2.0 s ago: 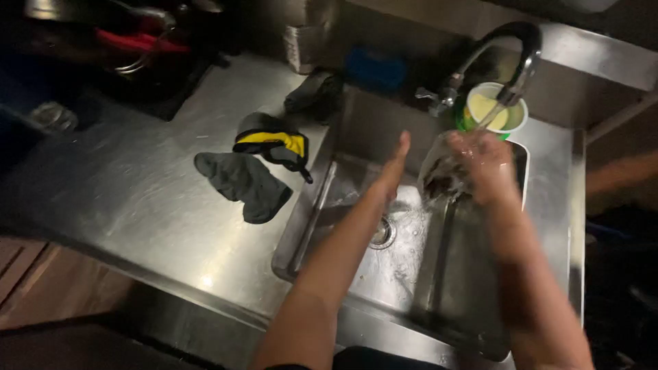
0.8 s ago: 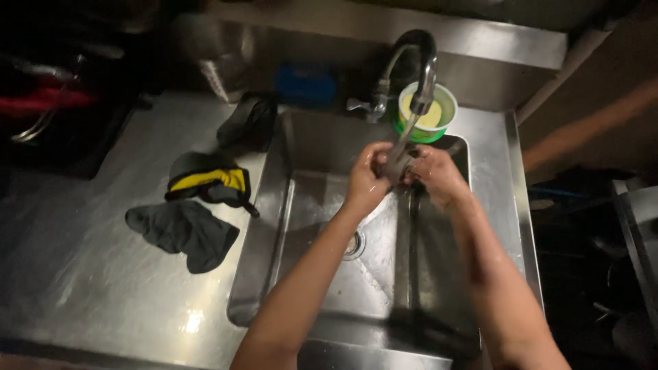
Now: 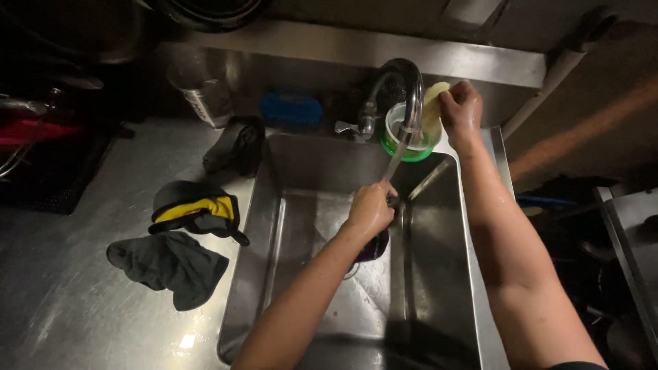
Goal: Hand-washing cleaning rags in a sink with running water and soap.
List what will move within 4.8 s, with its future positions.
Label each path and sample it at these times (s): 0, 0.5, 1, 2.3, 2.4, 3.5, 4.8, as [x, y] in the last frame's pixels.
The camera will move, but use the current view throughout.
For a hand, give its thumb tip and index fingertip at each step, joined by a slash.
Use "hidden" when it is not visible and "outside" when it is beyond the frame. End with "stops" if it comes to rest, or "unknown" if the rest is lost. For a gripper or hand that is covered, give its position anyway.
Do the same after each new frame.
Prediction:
brownish-gray rag: [376, 234] [376, 228] [364, 231] [332, 206] [329, 203] [325, 226] [318, 211]
white soap bar: hidden hidden hidden [376, 198] [387, 191] [360, 194] hidden
thin yellow sponge: [434, 108] hidden hidden [397, 140] stops
left hand: [393, 207]/[392, 189] [399, 198]/[395, 193] [397, 208]/[392, 199] [332, 155]/[338, 146] [326, 162]/[334, 150] [335, 206]/[347, 194] [337, 202]/[349, 194]
right hand: [438, 94]/[442, 94] [409, 99]/[410, 92] [412, 110]/[412, 114] [364, 208]/[366, 204] [368, 206]/[371, 199] [347, 205]/[345, 199] [341, 210]/[339, 188]

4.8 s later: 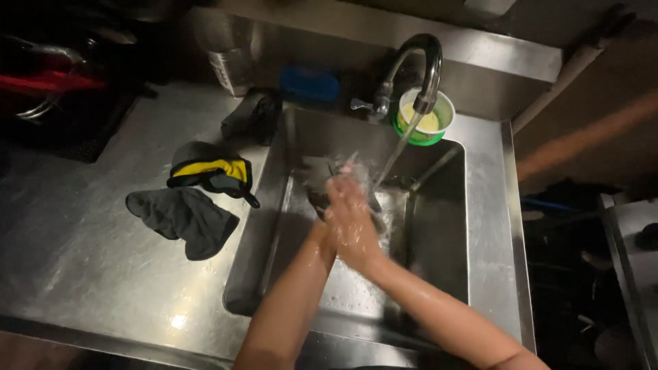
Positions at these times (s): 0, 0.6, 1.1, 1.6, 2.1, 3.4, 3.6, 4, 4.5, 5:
brownish-gray rag: [334, 188] [363, 208] [365, 203] [337, 207] [363, 202] [371, 193] [371, 191] [356, 205] [378, 191] [371, 171]
left hand: [353, 180]/[367, 174] [372, 180]/[385, 170] [354, 163]/[365, 158] [353, 185]/[367, 181] [357, 184]/[365, 188] [349, 160]/[365, 179] [351, 166]/[359, 169] [358, 173]/[368, 180] [368, 161]/[374, 171] [390, 161]/[381, 151]
right hand: [356, 190]/[356, 167] [414, 154]/[404, 158] [421, 149]/[414, 148] [336, 211]/[346, 197] [379, 185]/[387, 186] [406, 159]/[409, 175] [384, 192]/[387, 177] [343, 201]/[349, 196] [390, 164]/[396, 181] [375, 191]/[371, 178]

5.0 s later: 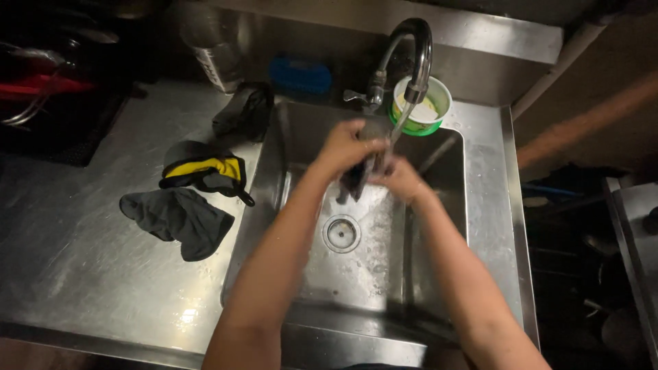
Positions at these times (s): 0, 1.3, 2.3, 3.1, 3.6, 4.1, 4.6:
brownish-gray rag: [365, 159] [376, 177] [392, 180] [368, 176] [369, 175] [376, 167] [387, 168]
left hand: [383, 147]/[375, 139] [380, 157]/[375, 143] [397, 203]/[383, 166] [383, 187]/[384, 173] [357, 171]/[351, 165] [348, 149]/[341, 148] [346, 165]/[353, 157]
right hand: [371, 179]/[366, 166] [378, 183]/[372, 173] [405, 150]/[379, 157] [364, 144]/[371, 166] [385, 171]/[384, 167] [388, 161]/[395, 152] [405, 153]/[409, 148]

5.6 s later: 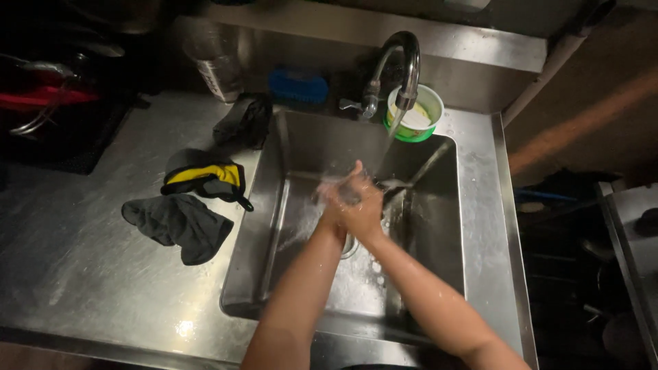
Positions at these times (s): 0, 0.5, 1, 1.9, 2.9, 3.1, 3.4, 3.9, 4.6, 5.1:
brownish-gray rag: [347, 189] [384, 174] [363, 169] [371, 174] [364, 205] [352, 216] [204, 187] [79, 223] stops
dark gray rag with yellow backing: [180, 225] [180, 225] [180, 225] [180, 225] [180, 225] [180, 225] [180, 225] [182, 221] [336, 158] [395, 174]
white soap bar: [416, 120] [416, 120] [416, 120] [416, 120] [416, 120] [416, 120] [416, 120] [416, 115] [456, 70] [441, 109]
left hand: [350, 168]/[358, 178] [383, 170]/[380, 152] [334, 154]/[360, 155] [346, 142]/[360, 153] [375, 219]/[377, 200] [362, 241]/[367, 220] [216, 214]/[209, 199] [167, 204]/[137, 214] [317, 143]/[308, 130] [381, 145]/[385, 151]
right hand: [341, 188]/[350, 186] [376, 192]/[375, 173] [377, 169]/[376, 149] [393, 133]/[386, 150] [356, 156]/[372, 189] [349, 179]/[365, 206] [354, 177]/[345, 174] [410, 120]/[408, 116] [454, 70]/[451, 66] [401, 140]/[392, 145]

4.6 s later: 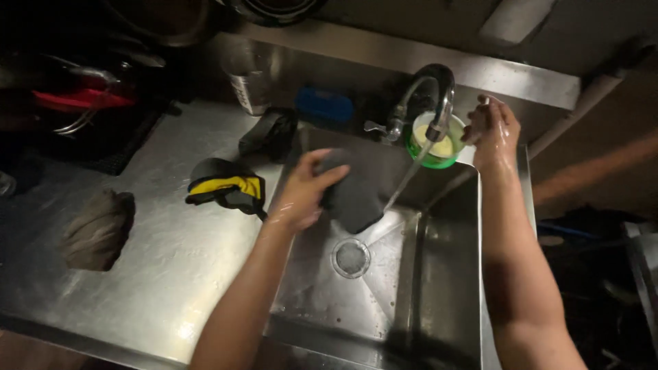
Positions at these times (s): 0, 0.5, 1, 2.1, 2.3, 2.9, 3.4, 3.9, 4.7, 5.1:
dark gray rag with yellow backing: [360, 187] [416, 203] [407, 198] [378, 222] [371, 212] [386, 206] [393, 215] [372, 222] [384, 219] [385, 205]
white soap bar: [485, 105] [469, 142] [451, 183] [388, 178] [395, 187] [415, 210] [430, 228] hidden hidden hidden
left hand: [341, 169]/[333, 155] [403, 173]/[406, 178] [374, 190]/[371, 169] [371, 189]/[386, 184] [371, 196]/[382, 184] [373, 181]/[405, 180] [393, 196]/[394, 190] [390, 217]/[395, 209] [382, 196]/[395, 183] [365, 188]/[393, 188]
right hand: [483, 104]/[480, 100] [424, 169]/[414, 172] [428, 188]/[432, 169] [380, 196]/[381, 181] [375, 197]/[377, 177] [376, 219]/[377, 195] [411, 205]/[406, 199] [377, 187]/[389, 178] [396, 177]/[393, 180] [381, 186]/[385, 183]

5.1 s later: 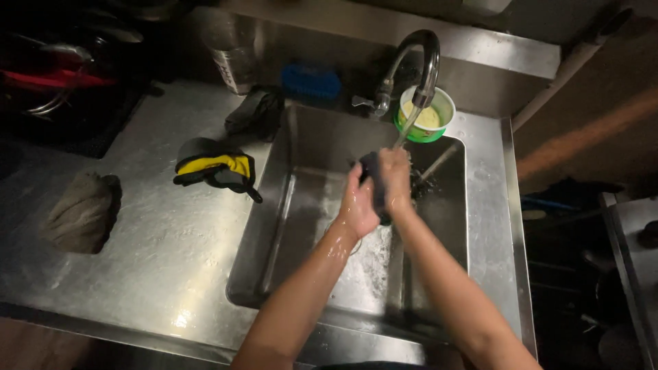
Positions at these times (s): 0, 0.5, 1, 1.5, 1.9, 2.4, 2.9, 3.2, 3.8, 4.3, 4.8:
dark gray rag with yellow backing: [374, 185] [378, 201] [368, 209] [399, 192] [372, 203] [344, 215] [332, 207] [346, 230] [318, 191] [336, 215] [329, 219]
white soap bar: hidden hidden hidden [433, 192] [434, 181] hidden hidden hidden hidden [350, 210] [382, 197]
left hand: [355, 168]/[382, 168] [356, 181]/[378, 186] [355, 176]/[380, 190] [367, 192]/[369, 193] [356, 202]/[372, 203] [339, 197]/[355, 188] [314, 188]/[345, 185] [307, 188]/[337, 179] [314, 194]/[339, 187] [323, 195]/[344, 188] [313, 193]/[328, 193]
right hand: [371, 167]/[375, 163] [356, 212]/[364, 184] [366, 214]/[370, 197] [421, 160]/[406, 147] [411, 167]/[409, 160] [342, 195]/[340, 183] [323, 228]/[323, 209] [328, 202]/[330, 185] [323, 187]/[325, 170] [354, 180]/[355, 175] [389, 182]/[392, 176]

